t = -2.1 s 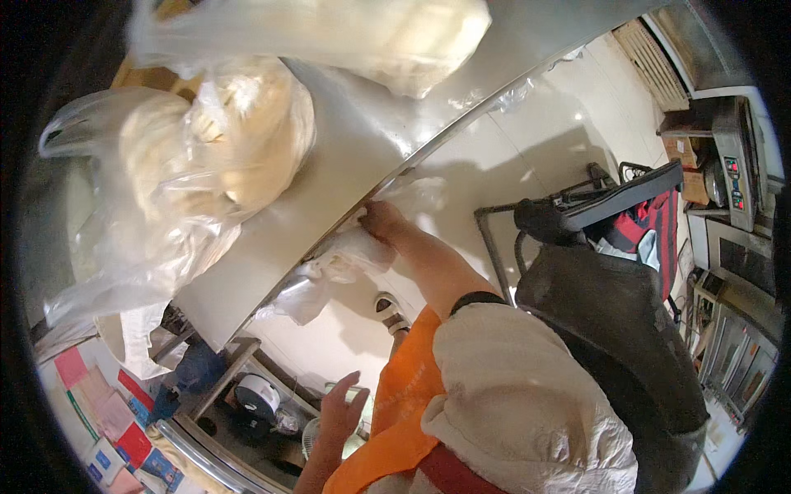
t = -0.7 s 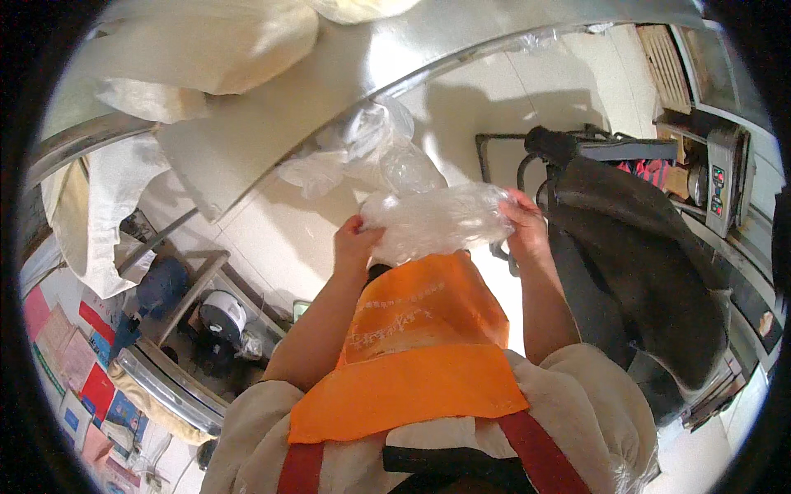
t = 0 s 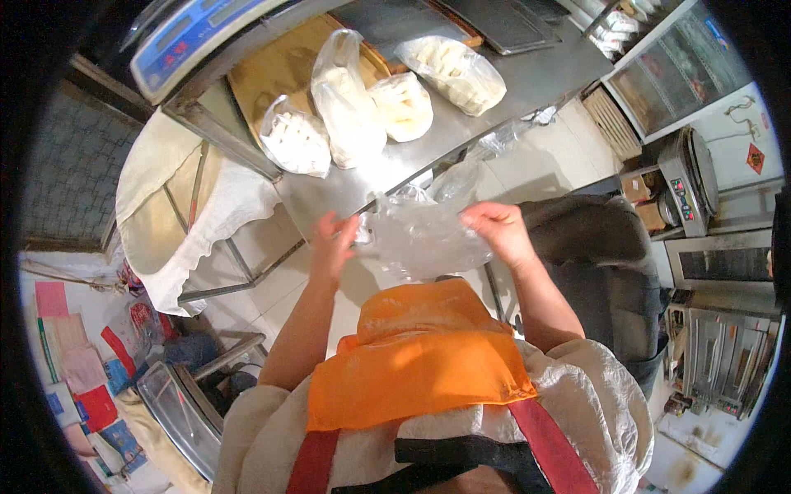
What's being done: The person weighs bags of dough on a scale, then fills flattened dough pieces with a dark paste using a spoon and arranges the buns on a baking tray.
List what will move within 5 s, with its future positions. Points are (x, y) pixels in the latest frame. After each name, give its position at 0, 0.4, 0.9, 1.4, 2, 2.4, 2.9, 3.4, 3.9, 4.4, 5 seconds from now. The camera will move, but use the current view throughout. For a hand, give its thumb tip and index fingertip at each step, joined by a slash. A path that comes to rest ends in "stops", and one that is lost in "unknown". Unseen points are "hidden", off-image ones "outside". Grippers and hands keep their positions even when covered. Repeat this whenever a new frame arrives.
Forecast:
clear plastic carrier bag: (423, 238) (414, 211) (406, 204) (367, 197) (317, 236) (318, 241) (335, 241) (372, 186) (329, 172) (299, 204) (363, 185)
oblong bag of dough pieces: (457, 74) (457, 74) (457, 74) (450, 73) (380, 200) (362, 249) (358, 221) (374, 187) (342, 172) (380, 168) (423, 165)
bag of stacked round flatbreads: (402, 107) (402, 107) (402, 107) (402, 107) (402, 107) (402, 107) (402, 107) (394, 110) (422, 132) (327, 209) (350, 204)
left hand: (353, 220)/(341, 217) (338, 220)/(338, 210) (323, 233)/(331, 228) (308, 217)/(318, 211) (292, 228)/(294, 219) (365, 292)/(367, 283) (244, 333)/(241, 276) (253, 235)/(250, 186) (230, 117)/(268, 124) (199, 190)/(230, 174) (186, 202)/(239, 151)
right hand: (465, 219)/(463, 218) (495, 245)/(500, 236) (440, 164)/(423, 156) (427, 75)/(434, 72) (324, 74)/(336, 86) (276, 147)/(278, 157) (343, 210)/(342, 203) (393, 122)/(394, 112) (367, 52)/(350, 64) (292, 264)/(278, 259) (459, 148)/(457, 147)

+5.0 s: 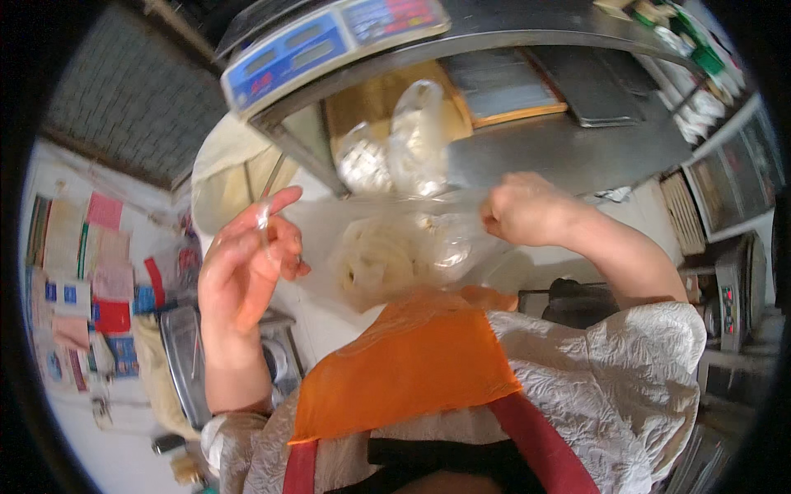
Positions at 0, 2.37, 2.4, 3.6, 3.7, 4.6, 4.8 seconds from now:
clear plastic carrier bag: (389, 247) hidden hidden hidden hidden outside outside
clear plastic carrier bag: hidden (471, 266) (470, 268) (495, 246) (470, 245) (378, 248) (386, 236)
oblong bag of dough pieces: (441, 245) hidden hidden hidden hidden outside outside
bag of stacked round flatbreads: (374, 259) hidden hidden hidden hidden outside outside
left hand: (244, 235)/(294, 198) (379, 320)/(380, 301) (381, 327)/(382, 308) (450, 263)/(441, 241) (406, 252)/(402, 239) (309, 246)/(328, 246) (311, 236)/(332, 235)
right hand: (495, 225)/(496, 223) (490, 249)/(493, 249) (491, 248)/(493, 250) (533, 222)/(531, 208) (523, 228)/(524, 217) (420, 168)/(424, 138) (427, 101)/(428, 83)

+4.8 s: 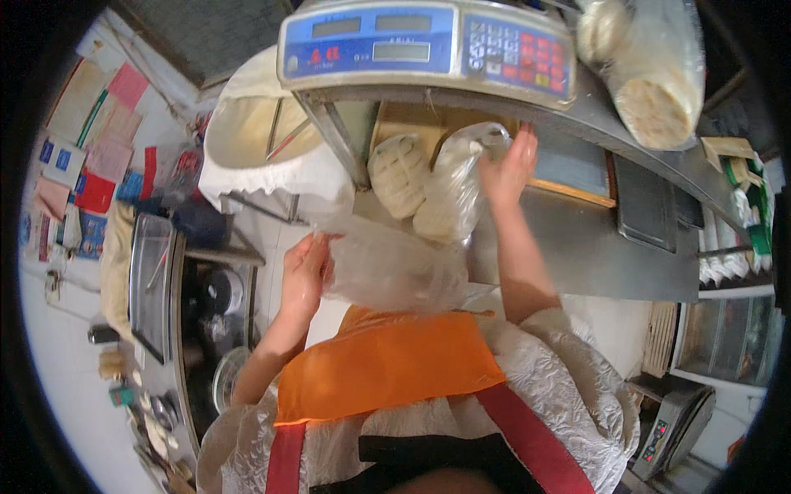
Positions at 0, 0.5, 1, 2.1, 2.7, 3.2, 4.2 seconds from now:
clear plastic carrier bag: (393, 268) (438, 256) (449, 239) (492, 264) (488, 264) (485, 265) (522, 273)
tall bag of flatbreads: (454, 191) (565, 249) (517, 267) (502, 262) (498, 268) (492, 281) (506, 280)
small bag of dough pieces: (399, 175) (399, 175) (399, 175) (399, 175) (449, 211) (457, 236) hidden
left hand: (319, 234)/(340, 239) (384, 212)/(410, 225) (450, 212)/(449, 208) (452, 245)/(458, 255) (429, 232)/(438, 242) (431, 219)/(433, 229) (505, 249)/(507, 246)
right hand: (501, 143)/(512, 127) (667, 231)/(649, 214) (616, 161)/(607, 157) (507, 194)/(523, 148) (496, 147)/(490, 148) (486, 201)/(483, 196) (542, 254)/(538, 245)

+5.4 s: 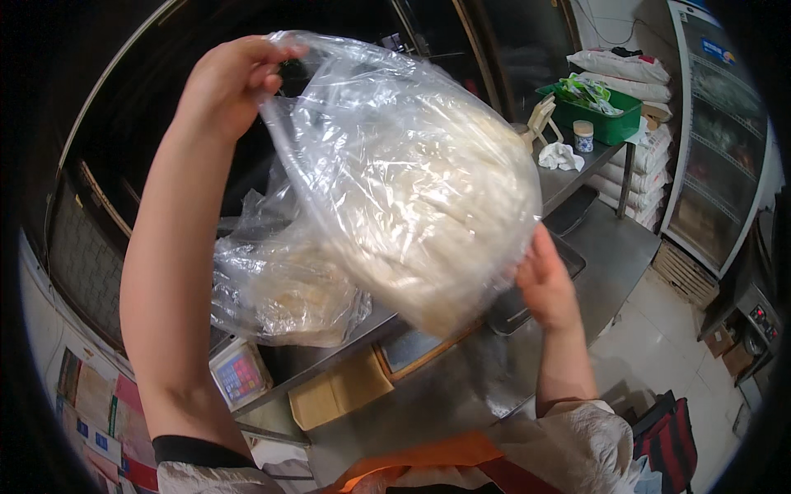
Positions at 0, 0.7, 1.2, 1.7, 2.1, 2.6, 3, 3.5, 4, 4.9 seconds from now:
clear plastic carrier bag: (402, 185) (327, 244) hidden hidden hidden hidden hidden hidden hidden hidden
tall bag of flatbreads: (433, 216) (339, 265) hidden hidden hidden hidden hidden hidden hidden hidden
left hand: (280, 46)/(293, 41) (253, 406)/(239, 383) outside unknown
right hand: (519, 272)/(519, 207) (409, 376)/(408, 360) outside outside unknown

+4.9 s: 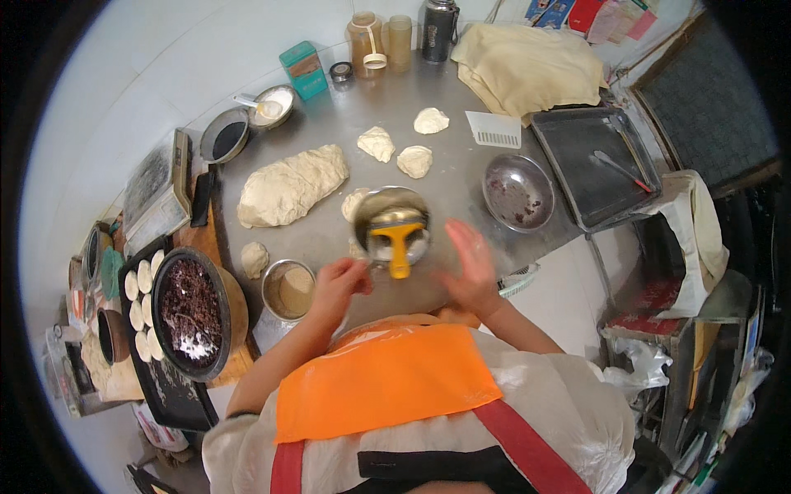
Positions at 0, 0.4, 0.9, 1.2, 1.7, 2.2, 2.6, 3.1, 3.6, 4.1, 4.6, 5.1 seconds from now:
metal oil cup: (392, 227) (438, 238) stops
yellow-handled pastry brush: (397, 241) (454, 221) (429, 222) (452, 226) (438, 250) stops
small piece of dough: (414, 161) (414, 161) (414, 161) (414, 161) (414, 161) (402, 171) (270, 251) (154, 328) (158, 324) (164, 325) (121, 366) (148, 367)
metal spoon: (196, 323) (196, 323) (196, 323) (196, 323) (196, 323) (196, 323) (196, 323) hidden hidden hidden (193, 318) (206, 307)
left hand: (361, 263)/(366, 273) (409, 259)/(405, 263) (369, 188)/(417, 189) (343, 195)/(391, 192) (306, 179)/(358, 161) (292, 235)/(318, 232) (261, 232)/(272, 225) (152, 299)/(158, 290) (166, 315)/(189, 298) (154, 298)/(175, 297) (125, 355)/(127, 342) (147, 362)/(153, 348)
right hand: (438, 264)/(448, 231) (454, 222)/(458, 218) (478, 193)/(469, 200) (470, 238)/(468, 229) (319, 258)/(314, 205) (392, 171)/(392, 152) (277, 214)/(281, 187) (179, 266)/(190, 250) (146, 284)/(157, 297) (149, 281)/(161, 299) (220, 340)/(212, 335) (233, 329)/(233, 323)

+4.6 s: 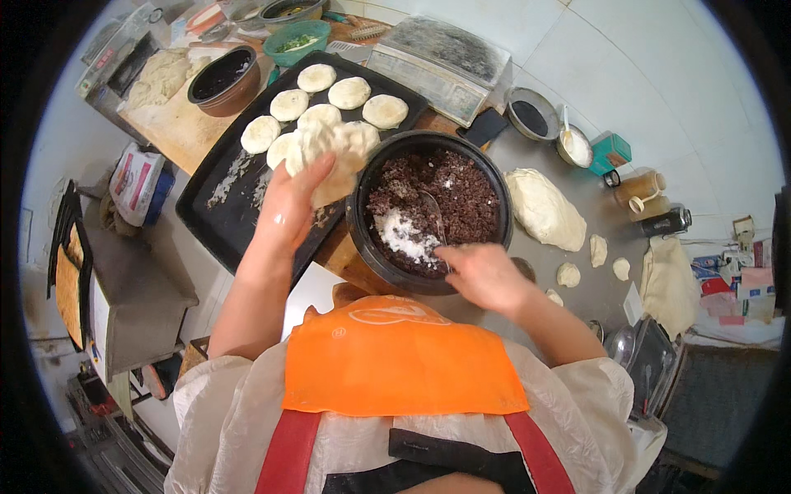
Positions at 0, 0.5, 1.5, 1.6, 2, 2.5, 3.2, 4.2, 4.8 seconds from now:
small piece of dough: (324, 161) (310, 188) (318, 183) (321, 182) (371, 191) (397, 195) (331, 181) (395, 197) (372, 191)
metal spoon: (435, 220) (435, 217) (415, 183) (415, 184) (421, 191) (414, 196) (424, 213) (430, 174) (430, 196)
left hand: (330, 153)/(336, 140) (302, 178)/(319, 170) (313, 184)/(318, 171) (314, 181)/(319, 168) (360, 173)/(371, 171) (375, 172)/(401, 171) (323, 175)/(326, 160) (371, 171)/(399, 175) (377, 184)/(382, 166)
right hand: (459, 273)/(452, 259) (454, 268)/(463, 266) (425, 173)/(418, 177) (427, 174)/(419, 179) (446, 196)/(439, 186) (452, 205)/(441, 200) (437, 208)/(429, 207) (455, 213)/(454, 196) (465, 204)/(457, 200)

